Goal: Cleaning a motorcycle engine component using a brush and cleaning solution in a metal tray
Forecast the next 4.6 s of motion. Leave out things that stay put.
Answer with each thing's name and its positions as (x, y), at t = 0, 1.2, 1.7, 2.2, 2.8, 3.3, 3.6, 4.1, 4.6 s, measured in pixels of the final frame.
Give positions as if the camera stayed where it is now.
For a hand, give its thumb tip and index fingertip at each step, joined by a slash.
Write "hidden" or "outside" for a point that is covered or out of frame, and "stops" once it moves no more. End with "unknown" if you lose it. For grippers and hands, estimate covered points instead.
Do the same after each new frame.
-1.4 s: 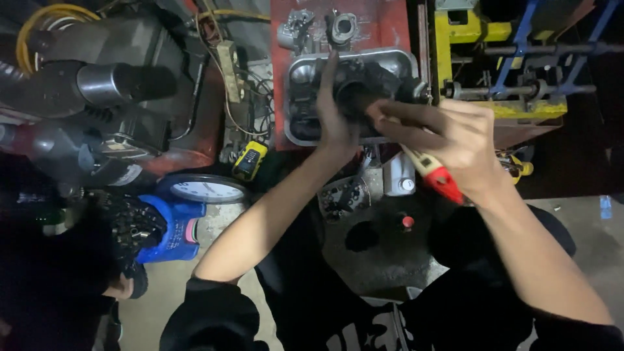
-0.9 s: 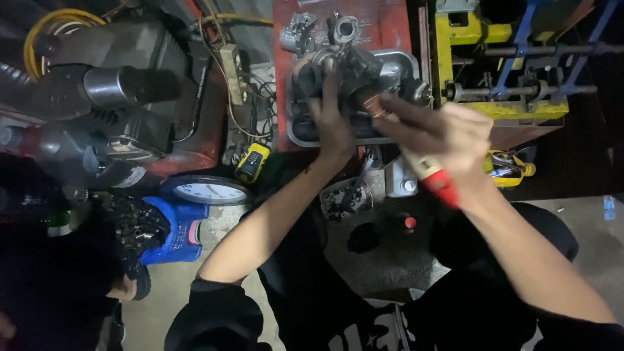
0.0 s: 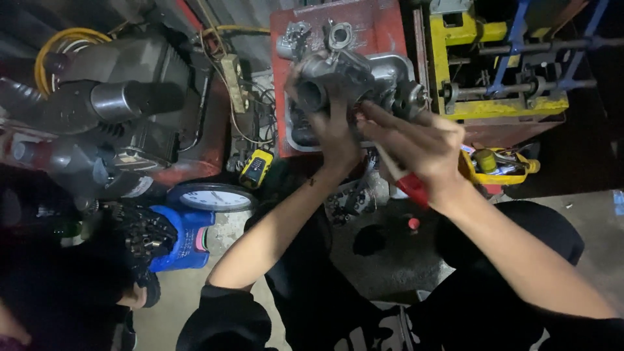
paintbrush with cream and red handle: (384, 154) (393, 151) (402, 149) (430, 106) (508, 100) (444, 138) (430, 143) (461, 127) (447, 136)
large silver carburetor body: (333, 83) (344, 81) (330, 82) (337, 76) (329, 62) (342, 59) (344, 57) (349, 59) (348, 62)
left hand: (333, 82)/(329, 70) (351, 73)/(317, 55) (333, 90)/(313, 79) (345, 80)/(314, 59) (365, 60)/(323, 35) (387, 76)/(342, 39) (392, 85)/(351, 42) (397, 94)/(356, 43) (392, 88)/(349, 40)
right hand: (370, 133)/(359, 133) (376, 119)/(374, 118) (396, 120)/(395, 123) (403, 115)/(414, 111) (476, 91)/(494, 82) (441, 116)/(433, 129) (409, 134)/(408, 131) (443, 111)/(441, 126) (430, 127)/(430, 131)

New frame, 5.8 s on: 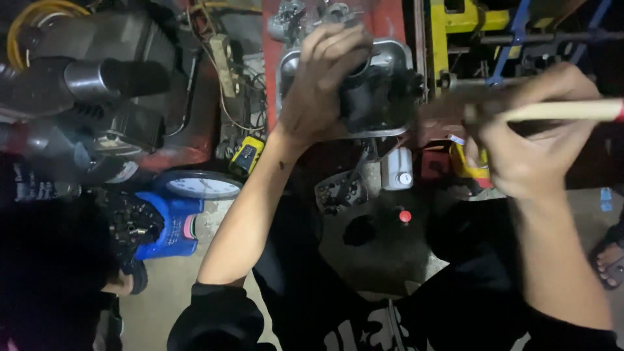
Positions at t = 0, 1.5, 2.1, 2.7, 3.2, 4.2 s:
paintbrush with cream and red handle: (507, 114) (493, 100) (434, 135) (415, 155) (470, 102) (458, 106)
large silver carburetor body: (353, 59) hidden hidden (329, 83) (329, 78) (341, 59)
left hand: (375, 89)/(369, 51) (353, 110)/(338, 86) (344, 129)/(339, 109) (282, 64)/(314, 59) (284, 61)/(310, 47) (272, 46)/(332, 11)
right hand: (475, 121)/(498, 118) (477, 97)/(499, 104) (418, 133)/(415, 134) (406, 145)/(391, 146) (448, 100)/(448, 103) (449, 82)/(446, 92)

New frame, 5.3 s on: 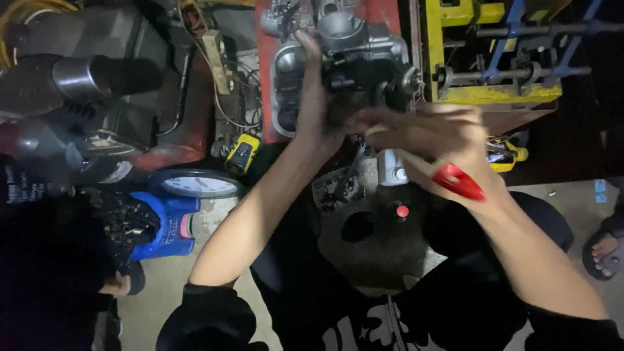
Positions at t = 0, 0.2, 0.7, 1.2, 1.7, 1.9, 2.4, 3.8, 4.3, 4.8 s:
paintbrush with cream and red handle: (405, 151) (429, 120) (441, 129) (416, 148) (423, 114) (439, 123) (456, 145) (591, 46) (615, 48) (617, 46)
large silver carburetor body: (349, 49) (346, 47) (346, 39) (338, 44) (333, 45) (332, 46) (345, 46) hidden hidden hidden
left hand: (304, 45)/(358, 24) (296, 41)/(351, 13) (313, 39)/(350, 23) (308, 32)/(345, 17) (317, 44)/(324, 16) (324, 41)/(320, 12) (367, 56)/(322, 5) unknown
right hand: (385, 133)/(376, 143) (432, 142)/(420, 102) (421, 137)/(409, 123) (396, 139)/(390, 134) (435, 127)/(422, 105) (411, 113)/(400, 114) (446, 126)/(426, 107) (572, 33)/(598, 34) (585, 36)/(607, 39) (595, 44)/(608, 38)

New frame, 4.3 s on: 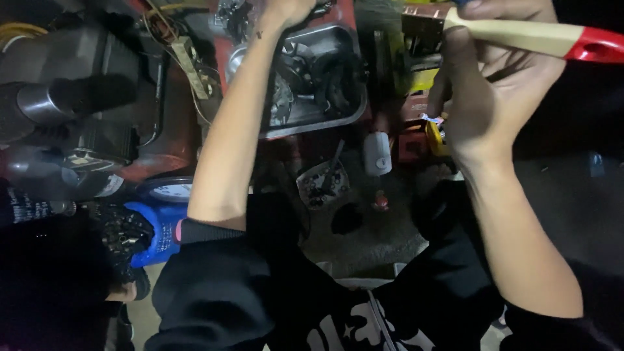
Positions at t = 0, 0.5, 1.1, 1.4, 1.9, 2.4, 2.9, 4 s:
paintbrush with cream and red handle: (483, 28) (481, 28) (474, 27) (461, 30) (441, 36) (413, 53) (396, 63) (307, 326)
small silver carburetor body: (230, 20) (230, 20) (230, 20) (230, 20) (231, 24) (232, 28) hidden (250, 246)
right hand: (454, 19)/(474, 20) (454, 29)/(478, 18) (450, 31)/(490, 0) (439, 30)/(473, 10) (427, 37)/(457, 25) (382, 52)/(402, 38) (369, 64)/(388, 54) (298, 306)/(274, 303)

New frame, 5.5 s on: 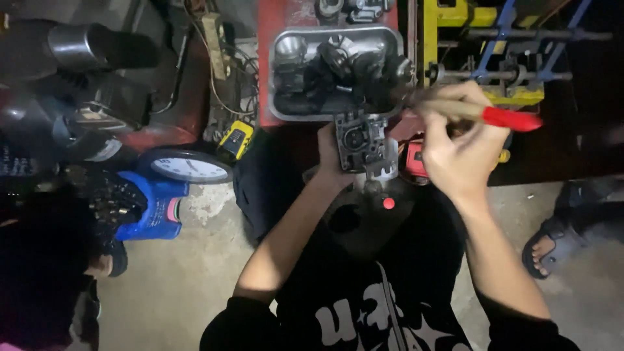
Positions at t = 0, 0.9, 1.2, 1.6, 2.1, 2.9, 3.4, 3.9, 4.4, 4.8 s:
paintbrush with cream and red handle: (453, 108) (424, 123) (436, 116) (404, 162) (437, 142) (409, 177) (418, 199) (406, 180) (383, 210) (411, 179)
small silver carburetor body: (363, 143) (356, 159) (354, 153) (354, 153) (349, 148) (346, 161) (346, 154) (346, 156) (345, 153) (349, 152)
left hand: (322, 110)/(360, 107) (317, 121)/(348, 113) (318, 120)/(347, 112) (321, 121)/(347, 110) (322, 121)/(344, 107) (324, 132)/(354, 112) (328, 125)/(356, 108) (326, 130)/(352, 114) (330, 132)/(359, 113) (329, 124)/(357, 113)
right hand: (421, 98)/(417, 99) (399, 112)/(400, 120) (409, 111)/(408, 107) (390, 154)/(386, 170) (416, 132)/(419, 136) (416, 184)/(394, 189) (413, 199)/(399, 185) (413, 192)/(401, 190) (376, 206)/(367, 204) (412, 187)/(389, 189)

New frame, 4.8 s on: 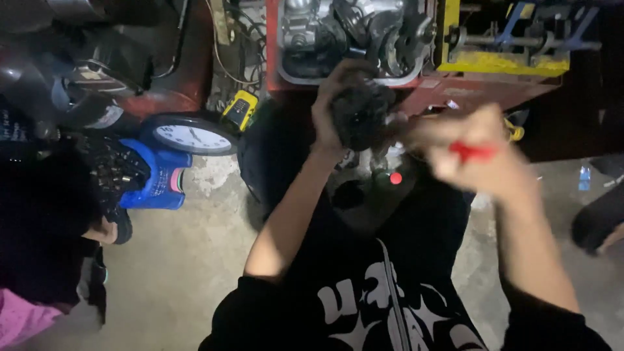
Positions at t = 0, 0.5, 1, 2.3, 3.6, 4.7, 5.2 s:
paintbrush with cream and red handle: (429, 141) (451, 152) (441, 140) (478, 164) (464, 188) (490, 118) (473, 190)
small silver carburetor body: (363, 115) (371, 120) (371, 115) (365, 137) (378, 131) (376, 132) (371, 121)
left hand: (343, 84)/(373, 72) (358, 99)/(370, 77) (356, 99)/(373, 81) (357, 117)/(371, 98) (372, 132)/(378, 95) (368, 104)/(370, 80) (362, 107)/(360, 88)
right hand: (430, 149)/(404, 153) (447, 155)/(427, 143) (437, 144)/(422, 148) (479, 152)/(461, 149) (457, 143)/(454, 160) (480, 127)/(465, 131) (439, 173)/(430, 140)

